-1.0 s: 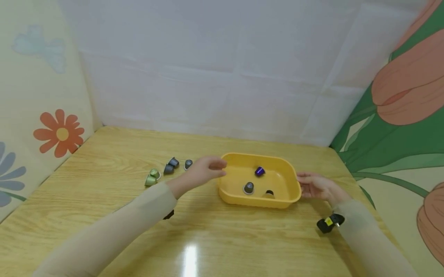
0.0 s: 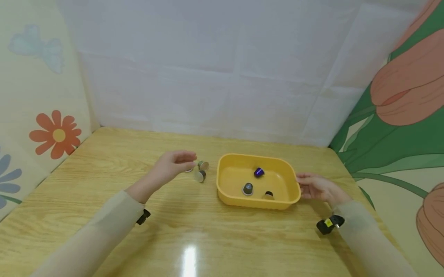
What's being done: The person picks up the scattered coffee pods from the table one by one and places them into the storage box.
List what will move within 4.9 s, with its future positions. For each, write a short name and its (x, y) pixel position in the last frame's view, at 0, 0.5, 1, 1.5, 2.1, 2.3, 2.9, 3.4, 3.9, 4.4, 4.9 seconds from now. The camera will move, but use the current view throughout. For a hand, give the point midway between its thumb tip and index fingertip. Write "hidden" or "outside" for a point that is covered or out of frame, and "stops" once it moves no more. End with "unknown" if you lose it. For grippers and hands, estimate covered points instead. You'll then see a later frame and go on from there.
left hand: (188, 159) (175, 161) (163, 164) (149, 169) (144, 174) (144, 177) (145, 187) (144, 188) (142, 189) (144, 187) (147, 187)

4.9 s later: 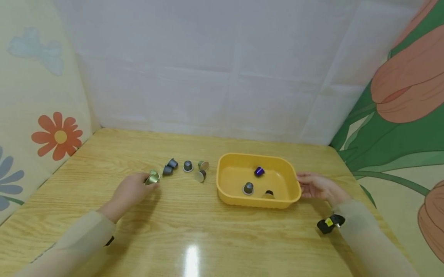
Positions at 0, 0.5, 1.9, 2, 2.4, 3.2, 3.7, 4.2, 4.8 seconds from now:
green coffee pod: (153, 179) (164, 180) (192, 176) (192, 176) (196, 176) (203, 175) (210, 173) (219, 170) (224, 167)
left hand: (148, 188) (159, 188) (189, 182) (189, 181) (191, 183) (202, 180) (206, 174) (216, 178) (221, 174)

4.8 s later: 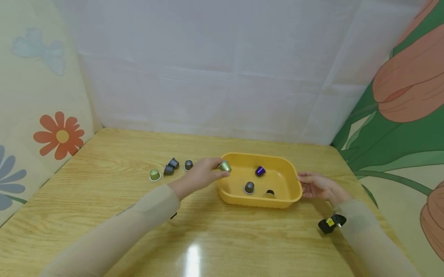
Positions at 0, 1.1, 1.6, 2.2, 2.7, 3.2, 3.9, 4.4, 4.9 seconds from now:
green coffee pod: (225, 166) (235, 163) (238, 163) (238, 164) (233, 176) stops
left hand: (222, 173) (231, 171) (234, 169) (234, 166) (232, 164) (225, 164) (211, 164) (201, 167) (194, 167)

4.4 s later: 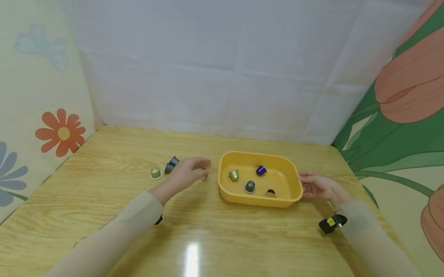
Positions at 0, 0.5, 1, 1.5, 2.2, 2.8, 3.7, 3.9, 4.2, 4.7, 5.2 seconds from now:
left hand: (202, 166) (195, 166) (186, 169) (177, 170) (164, 172) (155, 169) (152, 169) (152, 169) (151, 169) (150, 172) (150, 172)

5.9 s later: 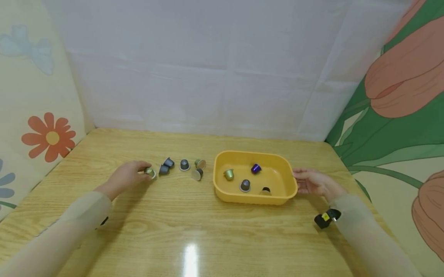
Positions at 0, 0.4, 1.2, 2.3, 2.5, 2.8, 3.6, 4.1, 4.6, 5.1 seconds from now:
green coffee pod: (151, 172) (157, 168) (170, 161) (195, 154) (197, 154) (199, 154) (209, 153) (216, 152) (224, 152) (232, 154)
left hand: (144, 172) (151, 168) (165, 160) (189, 153) (190, 152) (193, 153) (203, 151) (210, 149) (218, 151) (226, 153)

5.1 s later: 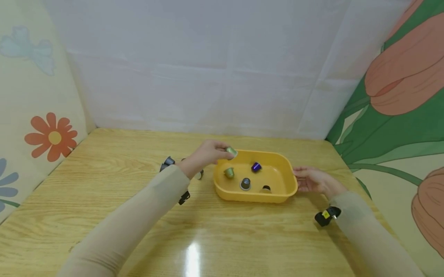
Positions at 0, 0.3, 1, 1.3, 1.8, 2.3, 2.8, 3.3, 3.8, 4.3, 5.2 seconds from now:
green coffee pod: (232, 152) (238, 155) (249, 156) (254, 158) (263, 155) (269, 157) (272, 162) (272, 165) (262, 181) stops
left hand: (226, 152) (232, 155) (244, 158) (249, 159) (258, 156) (263, 159) (266, 166) (268, 170) (263, 164) (253, 160) (234, 157)

